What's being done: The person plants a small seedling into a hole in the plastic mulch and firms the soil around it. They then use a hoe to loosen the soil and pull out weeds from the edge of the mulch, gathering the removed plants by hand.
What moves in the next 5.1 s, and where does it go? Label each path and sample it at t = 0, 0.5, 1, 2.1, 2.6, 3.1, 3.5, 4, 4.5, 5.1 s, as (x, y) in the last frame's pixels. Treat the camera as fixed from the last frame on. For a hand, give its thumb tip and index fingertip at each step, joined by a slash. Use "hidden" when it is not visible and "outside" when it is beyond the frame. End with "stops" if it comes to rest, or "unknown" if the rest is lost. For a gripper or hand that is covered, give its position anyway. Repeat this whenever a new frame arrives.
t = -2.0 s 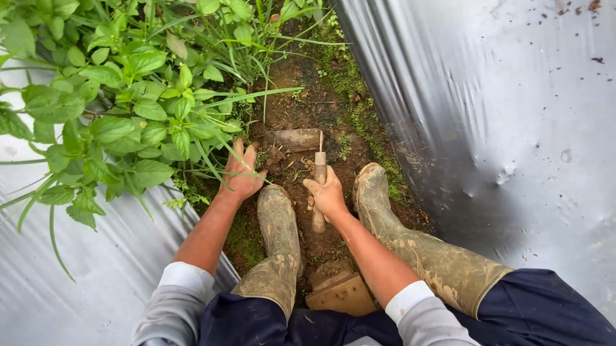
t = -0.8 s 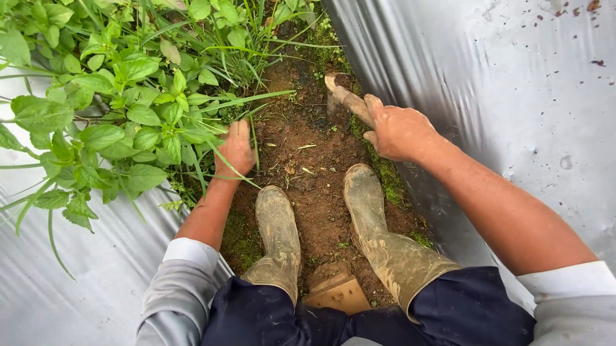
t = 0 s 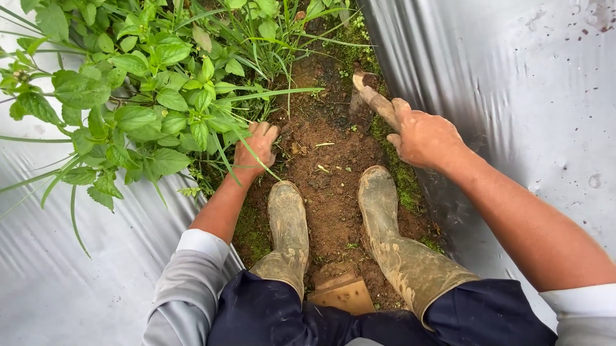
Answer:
small hand hoe with wooden handle: (369, 95) (369, 96) (367, 97) (369, 99) (360, 89) (357, 142) (357, 154) (342, 103) (323, 60) (325, 81)
left hand: (264, 150)/(274, 137) (270, 135)/(272, 122) (292, 149)/(299, 145) (314, 107)/(313, 110) (304, 102)/(305, 107) (305, 102)/(303, 107) (291, 109)/(290, 111) (282, 50)/(278, 40) (272, 59)/(271, 58) (268, 66)/(265, 66)
right hand: (392, 143)/(399, 109) (392, 142)/(399, 110) (391, 145)/(399, 116) (392, 148)/(399, 116) (350, 140)/(367, 132) (321, 163)/(333, 166) (313, 173)/(325, 176) (305, 122)/(313, 128) (293, 93)/(303, 98) (294, 104)/(305, 110)

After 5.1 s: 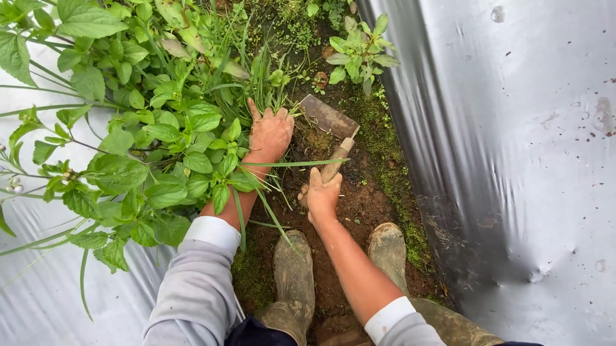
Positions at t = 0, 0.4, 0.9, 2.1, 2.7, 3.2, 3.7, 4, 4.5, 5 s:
small hand hoe with wooden handle: (346, 145) (329, 126) (329, 108) (325, 139) (361, 142) (325, 162) (356, 164) (332, 196) (362, 193) (338, 209)
large bunch of leafy weeds and grass: (188, 139) (188, 139) (183, 131) (185, 140) (191, 147) (184, 145) (187, 150) (187, 161) (192, 150) (186, 161)
left hand: (289, 125)/(284, 123) (278, 121)/(287, 95) (269, 133)/(262, 126) (275, 147)/(273, 150) (277, 159)/(277, 162) (275, 164)/(275, 168) (245, 181)/(263, 173) (251, 212)/(260, 196) (280, 177)/(285, 169) (262, 221)/(282, 209)
right hand: (316, 166)/(324, 170) (307, 160)/(316, 161) (300, 143)/(309, 147) (309, 178)/(318, 180) (323, 178)/(332, 176) (314, 204)/(323, 199) (326, 200)/(335, 199) (321, 229)/(330, 226) (335, 222)/(343, 222) (320, 244)/(328, 239)

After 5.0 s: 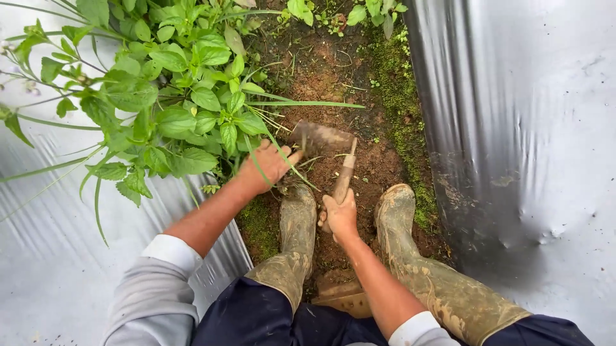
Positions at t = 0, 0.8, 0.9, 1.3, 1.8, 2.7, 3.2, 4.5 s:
small hand hoe with wooden handle: (348, 161) (320, 135) (336, 117) (341, 116) (334, 118) (371, 139) (366, 134) (292, 78)
large bunch of leafy weeds and grass: (197, 103) (194, 101) (188, 96) (195, 99) (198, 105) (197, 105) (199, 102) (152, 88)
left hand: (270, 168)/(291, 158) (262, 152)/(270, 125) (262, 152)/(269, 130) (262, 159)/(266, 142) (263, 177)/(259, 175) (265, 181)/(266, 165) (279, 152)/(285, 141) (246, 94)/(246, 92)
right hand: (327, 194)/(336, 191) (303, 170)/(313, 169) (310, 158)/(324, 158) (314, 157)/(325, 156) (308, 161)/(319, 157) (347, 173)/(357, 172) (339, 169)/(349, 166) (274, 119)/(285, 120)

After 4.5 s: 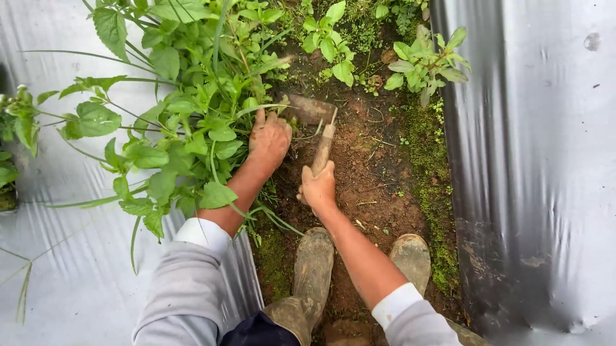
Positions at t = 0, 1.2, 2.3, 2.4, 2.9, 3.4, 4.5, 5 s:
small hand hoe with wooden handle: (327, 132) (333, 128) (341, 105) (325, 134) (324, 158) (305, 145) (323, 182) (292, 191)
large bunch of leafy weeds and grass: (197, 127) (197, 143) (196, 137) (198, 137) (187, 150) (170, 145) (172, 160) (170, 161)
left hand: (281, 139)/(280, 136) (262, 188)/(266, 182) (268, 162)/(268, 154) (267, 165)/(268, 156) (257, 178)/(258, 176) (240, 177)/(244, 146) (235, 193)/(236, 184) (235, 191)/(236, 181)
right hand: (306, 168)/(316, 169) (330, 172)/(337, 166) (323, 153)/(332, 148) (320, 175)/(328, 169) (317, 197)/(324, 188) (297, 186)/(301, 180) (279, 199)/(289, 200) (264, 213)/(275, 208)

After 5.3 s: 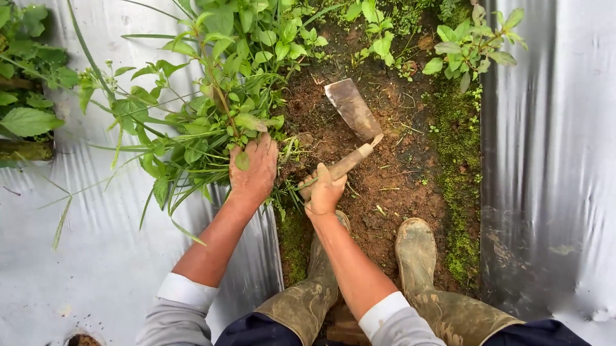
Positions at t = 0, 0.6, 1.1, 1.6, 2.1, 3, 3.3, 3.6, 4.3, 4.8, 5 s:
small hand hoe with wooden handle: (364, 151) (331, 151) (322, 119) (313, 120) (315, 144) (324, 205) (319, 210) (322, 216) (340, 226) (388, 215) (411, 213)
large bunch of leafy weeds and grass: (210, 125) (199, 117) (181, 107) (182, 111) (187, 116) (190, 156) (188, 143) (179, 138) (191, 153) (212, 148) (209, 128)
left hand: (266, 156)/(268, 147) (255, 160)/(263, 135) (267, 152)/(245, 110) (259, 147)/(245, 117) (259, 158)/(249, 132) (257, 192)/(257, 164) (247, 170)/(250, 161) (249, 166)/(248, 151) (271, 215)/(262, 150) (268, 184)/(267, 172) (264, 145)/(262, 142)
right hand: (315, 167)/(327, 167) (306, 184)/(310, 183) (295, 144)/(298, 145) (290, 145)/(293, 146) (296, 167)/(300, 170) (295, 228)/(301, 229) (295, 234)/(299, 233) (302, 246)/(308, 244) (324, 261)/(331, 254) (358, 248)/(367, 243) (375, 241)/(386, 236)

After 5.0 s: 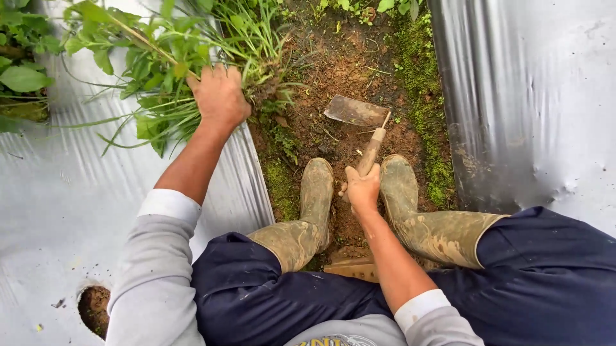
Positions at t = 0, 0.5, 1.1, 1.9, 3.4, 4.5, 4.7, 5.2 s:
large bunch of leafy weeds and grass: (183, 72) (203, 63) (220, 59) (160, 60) (152, 53) (153, 58) stops
small broad-leaved plant: hidden hidden hidden hidden (244, 128) (259, 111) (262, 69) (274, 92)
left hand: (237, 88)/(233, 84) (246, 105)/(251, 87) (265, 102)/(263, 85) (200, 82)/(197, 54) (200, 72)/(198, 41) (200, 74)/(196, 37) (199, 75)/(196, 40) (200, 76)/(198, 43)
right hand: (350, 169)/(361, 165) (361, 162)/(377, 164) (358, 162)/(377, 165) (288, 148)/(271, 129) (247, 137)/(252, 135) (269, 115)/(276, 123) (257, 102)/(265, 112) (287, 123)/(286, 128)

